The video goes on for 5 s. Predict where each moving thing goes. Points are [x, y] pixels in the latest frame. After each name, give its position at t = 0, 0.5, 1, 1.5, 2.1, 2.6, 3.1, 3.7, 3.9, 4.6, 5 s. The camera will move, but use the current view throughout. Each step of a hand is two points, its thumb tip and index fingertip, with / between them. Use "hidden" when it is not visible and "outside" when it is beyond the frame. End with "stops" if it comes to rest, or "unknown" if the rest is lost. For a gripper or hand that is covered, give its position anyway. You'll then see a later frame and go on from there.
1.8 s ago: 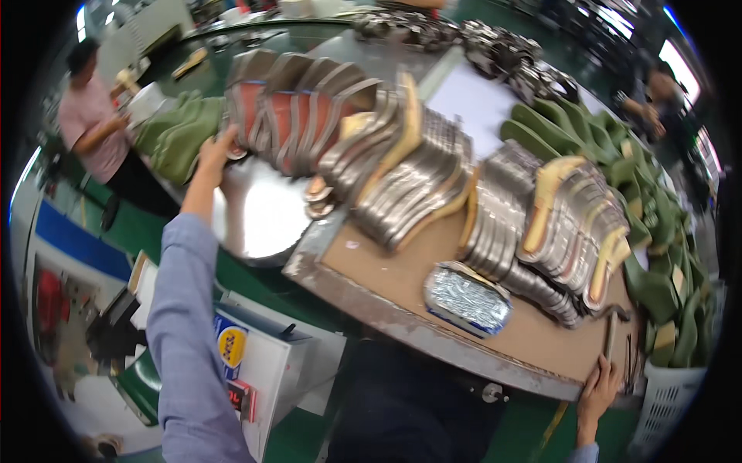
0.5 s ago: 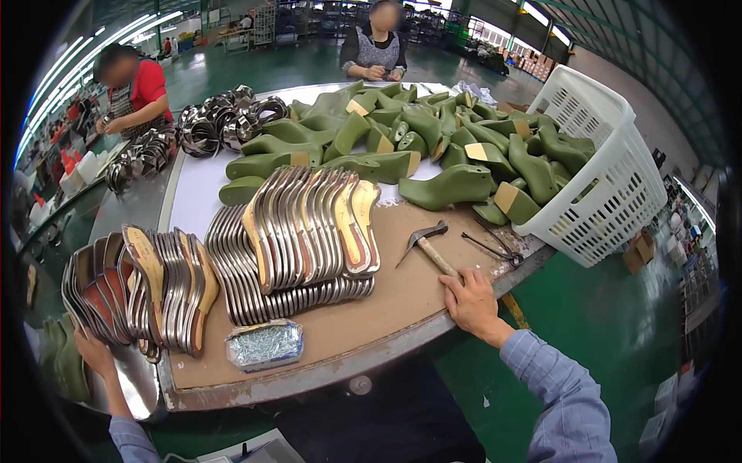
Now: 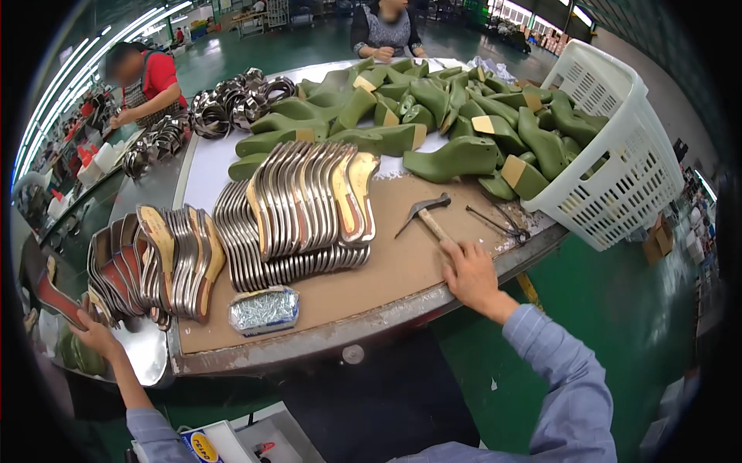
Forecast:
wooden-handled hammer: [435, 229] [435, 229] [435, 229] [435, 229] [435, 229] [435, 229] [435, 229] [435, 229] [439, 228] [398, 327] [465, 291]
yellow and red insole: [52, 292] [189, 380] [279, 376] [214, 378] [295, 350] [290, 338] [294, 339] [278, 354] [276, 353] [276, 353] [307, 347]
green shoe last: [452, 160] [441, 164] [445, 183] [308, 407] [311, 373] [308, 364] [311, 364] [301, 382] [315, 372] [328, 369] [344, 365]
left hand: [78, 309]/[74, 302] [183, 390]/[179, 370] [254, 392]/[271, 367] [261, 402]/[293, 373] [241, 378]/[234, 363] [267, 300]/[262, 296] [263, 282]/[258, 284] [351, 335]/[345, 332] [339, 340]/[338, 336] [348, 346]/[338, 334] [342, 367]/[321, 334]
right hand: [450, 266]/[447, 244] [467, 170]/[479, 148] [473, 198]/[462, 205] [362, 436]/[345, 399] [354, 367]/[341, 344] [344, 366]/[336, 341] [346, 364]/[339, 340] [437, 260]/[438, 233] [455, 251]/[444, 227] [448, 356]/[430, 325] [475, 343]/[476, 303]

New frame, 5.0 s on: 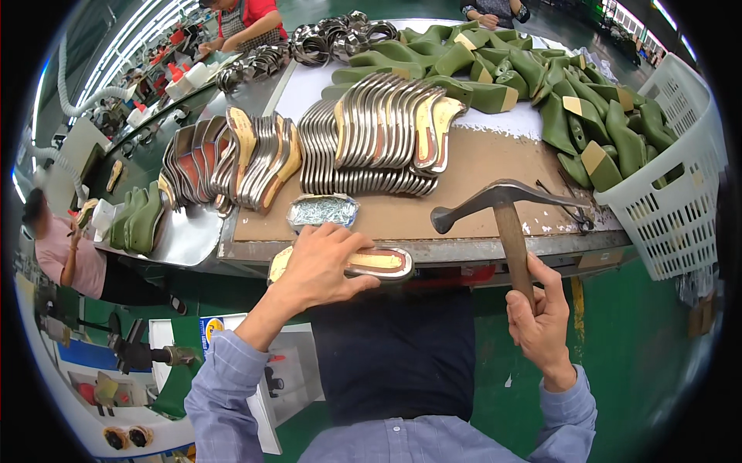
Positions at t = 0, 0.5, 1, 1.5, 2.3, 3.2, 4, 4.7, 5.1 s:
wooden-handled hammer: [511, 241] [484, 256] [492, 249] [477, 213] [483, 221] [462, 218] [462, 218] [462, 218] [475, 201]
black metal pincers: [570, 206] [570, 206] [570, 206] [570, 206] [570, 206] [513, 227] [391, 233] [522, 173] [522, 173]
yellow and red insole: [350, 262] [351, 264] [353, 264] [355, 264] [354, 264] [337, 271] [337, 271] [338, 269] [349, 270]
green shoe last: [377, 282] [380, 286] [377, 287] [376, 284] [371, 284] [340, 290] [340, 290] [358, 289] [367, 288]
left hand: [374, 284]/[367, 247] [371, 284]/[364, 248] [372, 283]/[364, 250] [372, 285]/[361, 250] [372, 285]/[358, 251] [339, 213]/[333, 207] [362, 227]/[360, 229] [379, 256]/[376, 253] [374, 254]/[372, 248]
right hand: [506, 301]/[519, 259] [490, 310]/[501, 266] [502, 308]/[514, 265] [503, 279]/[508, 232] [498, 263]/[502, 236] [539, 190]/[519, 194] [397, 223]/[395, 206] [496, 225]/[508, 198] [493, 227]/[490, 204]

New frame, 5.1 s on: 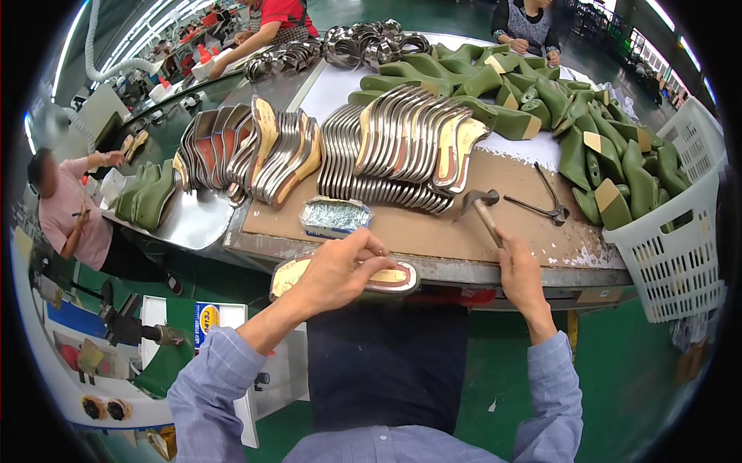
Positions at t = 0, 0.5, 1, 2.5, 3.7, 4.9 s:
wooden-handled hammer: [490, 226] [500, 231] [486, 252] [576, 238] [469, 268] [516, 231]
yellow and red insole: [354, 275] [343, 279] [342, 278] [360, 275] [330, 278] hidden
green shoe last: [371, 296] [373, 296] [374, 295] [376, 296] [376, 296] [174, 207]
left hand: [383, 264]/[382, 258] [394, 270]/[390, 270] [397, 275]/[396, 270] [384, 295]/[365, 262] [378, 304]/[371, 264] [180, 222]/[166, 229]
right hand: [501, 251]/[501, 229] [507, 258]/[508, 237] [507, 313]/[512, 274] [551, 311]/[586, 264] [491, 297]/[490, 272] [527, 260]/[525, 242]

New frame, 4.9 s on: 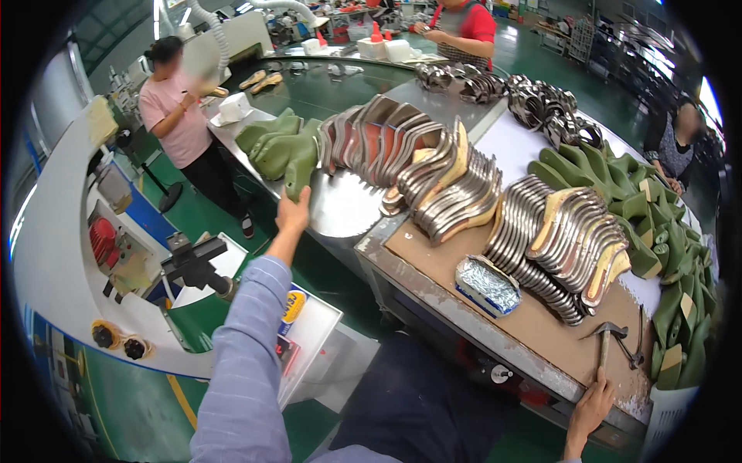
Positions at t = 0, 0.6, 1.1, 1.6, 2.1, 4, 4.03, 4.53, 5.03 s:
yellow and red insole: [550, 218] [550, 218] [547, 209] [511, 161] [431, 330] [499, 339] [491, 335] [457, 366] [464, 345]
green shoe last: [656, 356] [656, 356] [656, 356] [656, 356] [650, 347] [487, 366] [480, 362] [484, 360] [457, 363]
left hand: [302, 189]/[280, 185] [518, 216]/[514, 197] [549, 224]/[529, 196] [498, 169]/[522, 183] [418, 331]/[429, 330] [443, 300]/[457, 267] [440, 292]/[447, 269] [406, 326]/[413, 291] [454, 281]/[470, 263]
right hand: [594, 384]/[602, 369] [590, 384]/[598, 369] [589, 383]/[598, 368] [597, 378]/[614, 366] [640, 350]/[655, 339] [504, 388]/[541, 370] [501, 383]/[535, 362] [495, 400]/[512, 379] [498, 377]/[518, 346]

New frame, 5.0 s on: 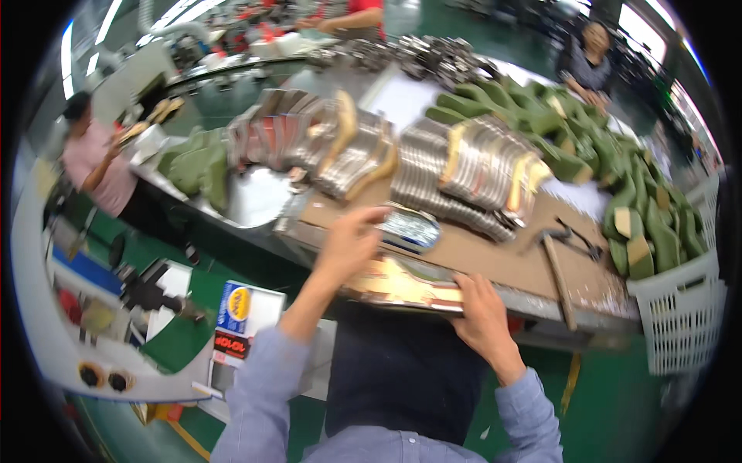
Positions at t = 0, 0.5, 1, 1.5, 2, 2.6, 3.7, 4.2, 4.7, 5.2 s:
wooden-handled hammer: [558, 274] [558, 274] [558, 274] [558, 274] [567, 263] [525, 308] [549, 313] [567, 312] [580, 297] [574, 274]
yellow and red insole: [403, 289] [398, 285] [400, 287] [401, 283] [423, 283] [419, 281] [438, 290] [446, 294] [452, 292] [427, 287]
green shoe last: [403, 309] [404, 305] [405, 307] [433, 313] [451, 311] [461, 311] [467, 313] [477, 320] [479, 317] [456, 309]
left hand: [375, 231]/[386, 212] [417, 218]/[416, 213] [414, 213]/[417, 209] [452, 278]/[452, 268] [460, 288]/[454, 283] [459, 298]/[453, 286] [434, 314]/[440, 282] [436, 315]/[438, 284] [436, 306]/[436, 281] [413, 221]/[410, 214]
right hand: [452, 314]/[458, 278] [451, 315]/[461, 278] [450, 314]/[460, 277] [449, 316]/[464, 276] [563, 294]/[571, 271] [524, 357]/[532, 325] [520, 361]/[529, 332] [521, 351]/[539, 318] [553, 330]/[561, 312] [582, 261]/[587, 256]

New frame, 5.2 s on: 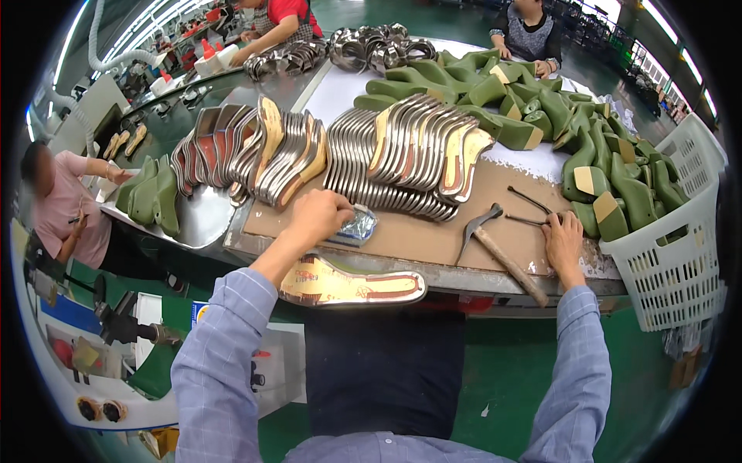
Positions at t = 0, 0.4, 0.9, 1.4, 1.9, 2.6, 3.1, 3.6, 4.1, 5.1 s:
wooden-handled hammer: [502, 259] [502, 259] [502, 259] [502, 259] [516, 260] [519, 292] [505, 289] [542, 284] [474, 313] [512, 279]
black metal pincers: [538, 214] [523, 242] [431, 262] [544, 224] stops
yellow and red insole: [350, 284] [350, 284] [350, 284] [343, 281] [352, 282] [366, 286] [371, 285] [365, 284] [369, 286] [388, 285]
green shoe last: [350, 307] [350, 307] [350, 307] [386, 302] [399, 300] [395, 306] [396, 304] [387, 306] [390, 309] [428, 303]
left hand: [352, 214]/[349, 208] [365, 216]/[370, 207] [389, 269]/[386, 260] [402, 279]/[399, 277] [403, 285]/[400, 280] [380, 305]/[383, 265] [381, 308]/[386, 272] [382, 306]/[380, 274] [383, 307]/[383, 273] [366, 306]/[374, 270]
right hand: [546, 226]/[551, 219] [540, 218]/[513, 215] [439, 248]/[441, 226] [503, 262]/[515, 232] [520, 306]/[523, 275] [512, 341]/[523, 309] [503, 343]/[512, 312] [536, 318]/[562, 280] [482, 335]/[487, 307] [497, 318]/[492, 291]

